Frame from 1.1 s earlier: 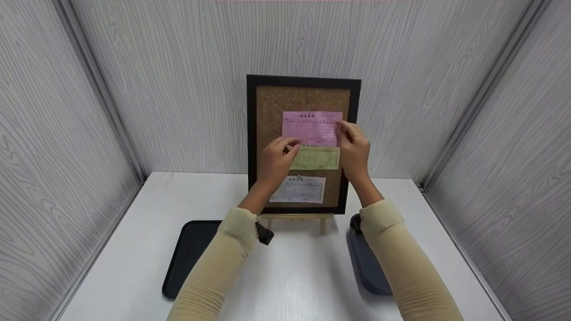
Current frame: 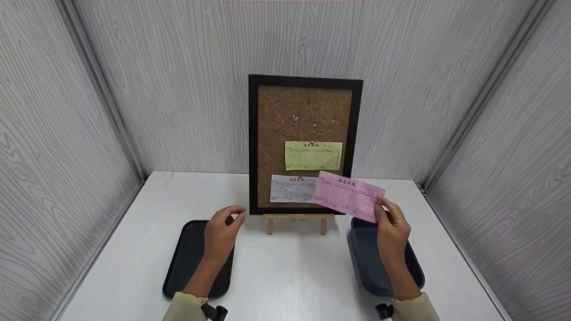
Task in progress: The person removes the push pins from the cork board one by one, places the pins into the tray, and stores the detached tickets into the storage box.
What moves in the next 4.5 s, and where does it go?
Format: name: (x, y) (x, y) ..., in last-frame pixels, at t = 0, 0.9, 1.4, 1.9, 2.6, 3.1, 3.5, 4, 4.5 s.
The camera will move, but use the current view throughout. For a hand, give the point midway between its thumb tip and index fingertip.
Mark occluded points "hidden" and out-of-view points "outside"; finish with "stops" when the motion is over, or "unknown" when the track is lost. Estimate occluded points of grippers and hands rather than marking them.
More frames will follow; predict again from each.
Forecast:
pink ticket: (348, 196) (390, 235) (384, 243) (382, 246) (379, 254) (374, 255) stops
metal push pin: (244, 211) (215, 246) (212, 254) hidden hidden hidden hidden hidden hidden
left hand: (242, 207) (212, 241) (210, 247) (212, 251) (212, 253) (215, 243) (235, 217) (270, 185) (294, 160)
right hand: (373, 197) (411, 235) (402, 239) (398, 244) (400, 252) (399, 244) (381, 221) (362, 193) (346, 169)

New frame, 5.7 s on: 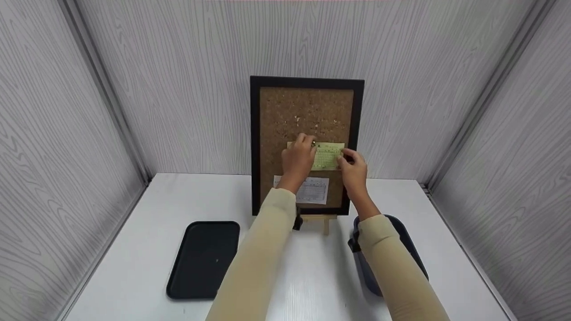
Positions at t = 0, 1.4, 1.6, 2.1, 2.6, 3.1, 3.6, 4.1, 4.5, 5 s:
yellow-green ticket: (317, 156) (317, 157) (318, 157) (317, 157) (316, 157) (317, 157) (317, 158) (318, 160) (324, 168) (335, 185)
metal push pin: (314, 143) (315, 144) (314, 144) (314, 144) (315, 144) (315, 145) (314, 147) (305, 156) (286, 172) (257, 202)
left hand: (313, 139) (311, 139) (312, 139) (312, 139) (312, 139) (312, 140) (311, 143) (303, 153) (283, 169) (253, 197)
right hand: (336, 149) (332, 150) (333, 150) (332, 150) (332, 151) (332, 150) (333, 151) (334, 154) (341, 161) (348, 178)

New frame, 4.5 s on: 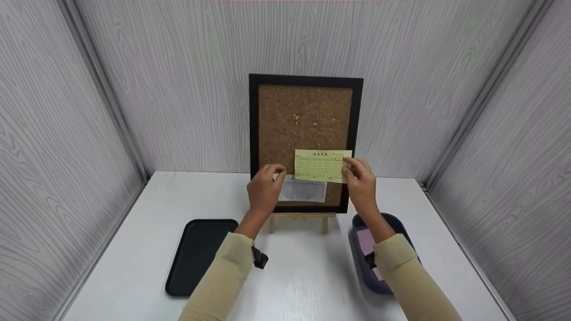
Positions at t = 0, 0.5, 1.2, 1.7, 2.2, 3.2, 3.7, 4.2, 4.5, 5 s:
yellow-green ticket: (323, 166) (333, 183) (361, 215) (379, 234) (387, 250) (387, 259) stops
metal push pin: (285, 170) (255, 200) (229, 234) (218, 248) hidden hidden hidden hidden hidden (216, 256)
left hand: (281, 167) (252, 195) (226, 229) (216, 243) (214, 249) (213, 251) (216, 239) (242, 214) (257, 205) (276, 190)
right hand: (339, 159) (346, 176) (377, 209) (397, 228) (402, 240) (407, 250) (409, 241) (380, 221) (365, 213) (344, 200)

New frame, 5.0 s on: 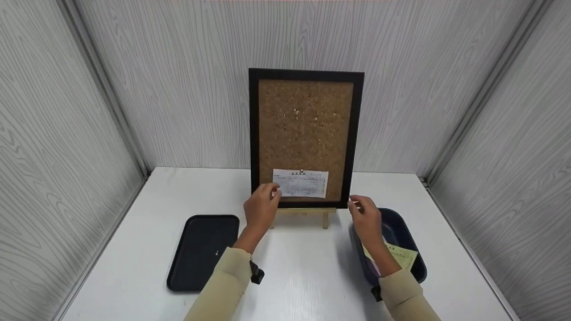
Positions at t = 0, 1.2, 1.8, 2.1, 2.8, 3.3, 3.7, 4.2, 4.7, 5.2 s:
left hand: (276, 185) (298, 168) stops
right hand: (345, 195) (324, 178) (321, 177) stops

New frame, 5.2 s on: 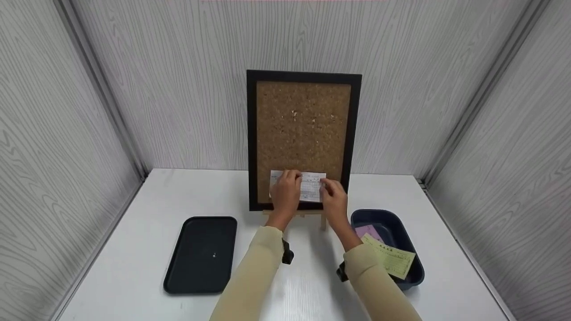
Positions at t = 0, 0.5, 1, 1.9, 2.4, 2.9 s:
white ticket: (301, 186) (297, 188) (304, 193) (351, 206) (379, 219) (393, 233)
metal push pin: (300, 175) (294, 178) (272, 192) (218, 229) (207, 244) (208, 252)
left hand: (298, 172) (291, 175) (269, 188) (217, 224) (204, 241) (205, 248)
right hand: (316, 179) (315, 181) (324, 186) (375, 203) (404, 218) (416, 231)

